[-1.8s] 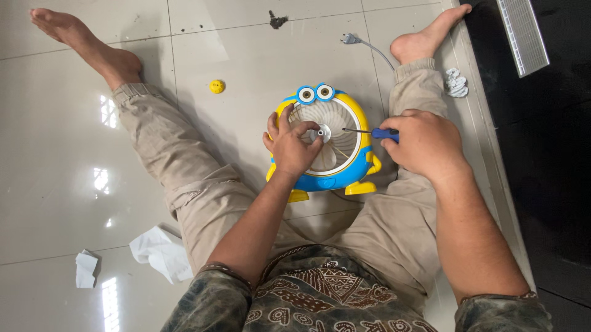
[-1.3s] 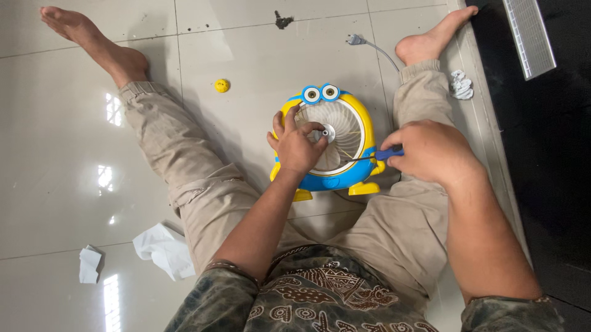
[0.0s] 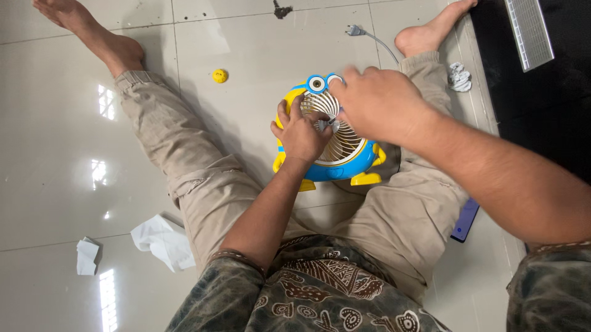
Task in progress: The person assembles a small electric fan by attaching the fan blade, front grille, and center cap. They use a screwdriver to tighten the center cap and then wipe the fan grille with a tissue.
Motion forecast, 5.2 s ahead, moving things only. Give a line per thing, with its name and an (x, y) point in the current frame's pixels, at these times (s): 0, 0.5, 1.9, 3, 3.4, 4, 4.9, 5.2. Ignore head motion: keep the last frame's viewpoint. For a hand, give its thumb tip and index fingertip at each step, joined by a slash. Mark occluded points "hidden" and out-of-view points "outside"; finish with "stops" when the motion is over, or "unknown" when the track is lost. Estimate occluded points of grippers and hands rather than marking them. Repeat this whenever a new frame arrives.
blue-handled screwdriver: (336, 117) (340, 114) (341, 109) (343, 107) (342, 106) (354, 107) (345, 132) (371, 132)
left hand: (330, 131)/(327, 120) (331, 132)/(326, 121) (331, 132)/(326, 123) (331, 132)/(326, 124) (331, 132)/(327, 123) (331, 133)/(327, 121) (275, 124)/(270, 112) (278, 124)/(272, 115)
right hand: (344, 115)/(344, 92) (339, 108)/(349, 88) (341, 113)/(365, 88) (344, 119)/(356, 93) (339, 115)/(353, 90) (350, 108)/(366, 89) (350, 144)/(354, 127) (361, 148)/(364, 146)

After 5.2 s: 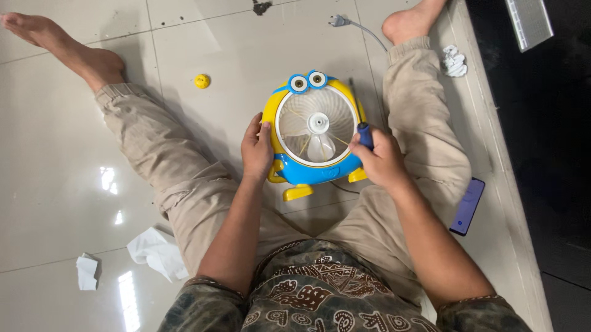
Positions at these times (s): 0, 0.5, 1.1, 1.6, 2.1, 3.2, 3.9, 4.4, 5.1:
yellow and blue cartoon fan: (315, 132) (312, 142) (308, 142) (310, 142) (307, 141) (307, 142) (312, 141) stops
blue-handled screwdriver: (363, 127) (365, 146) (325, 123) (333, 196) (316, 130) (296, 127) (337, 181) (339, 122) (315, 130)
left hand: (267, 124)/(261, 115) (262, 150)/(267, 153) (259, 150)/(262, 150) (261, 149)/(263, 149) (258, 149)/(261, 149) (258, 150)/(262, 150) (273, 150)/(264, 147) (284, 153)/(264, 147) (286, 153)/(264, 147)
right hand: (354, 145)/(357, 142) (358, 163)/(362, 145) (336, 138)/(338, 127) (342, 217)/(337, 213) (327, 141)/(323, 122) (316, 135)/(312, 123) (341, 190)/(342, 178) (357, 129)/(356, 117) (337, 130)/(339, 129)

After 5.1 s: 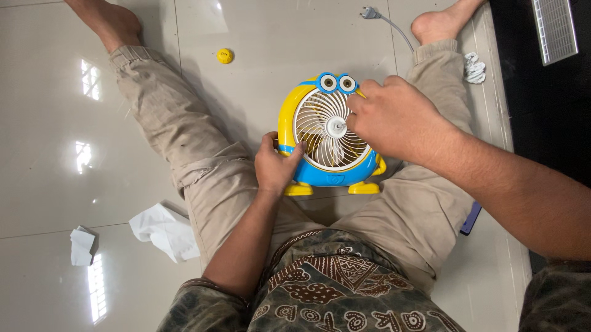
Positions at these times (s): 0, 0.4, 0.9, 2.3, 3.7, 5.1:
blue-handled screwdriver: (344, 124) (343, 124) (341, 123) (373, 124) (400, 141) (408, 135)
round yellow center cap: (224, 56) (224, 56) (224, 56) (224, 56) (224, 56) (325, 118)
left hand: (303, 144)/(279, 135) (302, 143)/(279, 135) (303, 143)/(279, 135) (280, 140)/(273, 135) (255, 74)/(245, 66) (305, 121)/(327, 100)
right hand: (368, 128)/(370, 126) (374, 128)/(363, 119) (366, 124)/(359, 117) (363, 147)/(367, 146) (384, 145)/(386, 136) (401, 153)/(404, 145)

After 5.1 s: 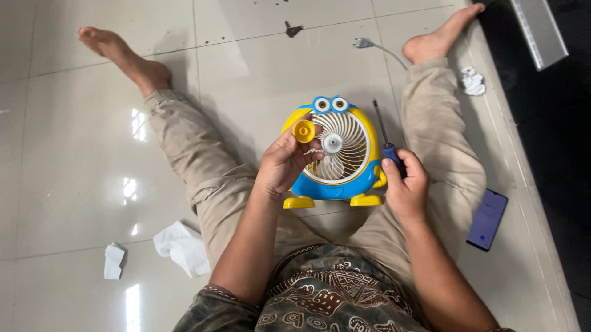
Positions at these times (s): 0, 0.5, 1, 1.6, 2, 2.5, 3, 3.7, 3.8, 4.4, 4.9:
blue-handled screwdriver: (388, 144) (397, 120) (383, 134) (382, 127) stops
round yellow center cap: (304, 131) (300, 130) (316, 126) (350, 141) (362, 142) (344, 145) (357, 151) (366, 147) (355, 148) (363, 145) (378, 142)
left hand: (288, 135)/(310, 118) (303, 139)/(294, 120) (322, 136)/(314, 116) (354, 153)/(352, 139) (333, 142)/(330, 135) (340, 148)/(342, 147) (332, 150)/(334, 158) (343, 147)/(343, 144) (345, 153)/(350, 151) (328, 141)/(330, 141) (330, 153)/(323, 122)
right hand: (386, 161)/(389, 154) (394, 129)/(395, 129) (382, 146)/(392, 143) (351, 149)/(354, 131) (378, 143)/(362, 131) (355, 154)/(360, 137) (357, 159)/(362, 141) (365, 156)/(367, 136) (352, 160)/(362, 137) (358, 154)/(371, 136) (373, 148)/(380, 131)

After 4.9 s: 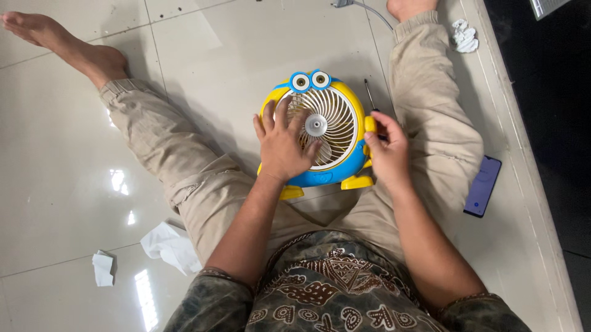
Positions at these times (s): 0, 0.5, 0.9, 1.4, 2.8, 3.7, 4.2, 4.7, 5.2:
yellow and blue cartoon fan: (312, 131) (307, 132) (312, 131) (313, 132) (314, 131) (318, 122) (317, 108) (319, 119) (314, 125)
round yellow center cap: (370, 125) (341, 136) (338, 159) (356, 135) (350, 137) (391, 75) stops
crumpled white tissue wad: (464, 36) (464, 36) (464, 36) (464, 36) (464, 36) (464, 36) (485, 21) (337, 72) (324, 78)
left hand: (318, 144)/(307, 110) (265, 127)/(251, 113) (271, 132)/(263, 115) (273, 132)/(265, 115) (273, 130)/(264, 113) (281, 134)/(265, 112) (277, 131)/(259, 108) (290, 132)/(272, 106) (294, 133)/(273, 108)
right hand: (365, 133)/(371, 112) (338, 146)/(344, 125) (335, 171)/(335, 153) (347, 144)/(351, 133) (341, 145)/(349, 126) (404, 55)/(407, 42) (480, 32)/(481, 21) (338, 85)/(347, 76) (334, 85)/(336, 76)

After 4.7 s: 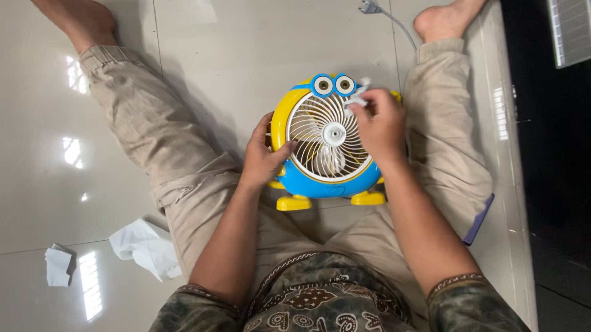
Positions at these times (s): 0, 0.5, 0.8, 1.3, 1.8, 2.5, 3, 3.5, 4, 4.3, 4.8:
crumpled white tissue wad: (357, 96) (345, 98) (347, 114) (350, 110) (340, 98) (329, 96) (328, 94) (324, 100) (319, 117) (310, 129) (298, 141)
right hand: (350, 104)/(360, 97) (346, 104)/(350, 96) (351, 123)/(349, 115) (353, 115)/(351, 112) (342, 111)/(340, 105) (338, 110)/(333, 104) (340, 108)/(333, 100) (335, 116)/(329, 111) (326, 127)/(320, 122) (318, 143)/(310, 137) (309, 154)/(305, 148)

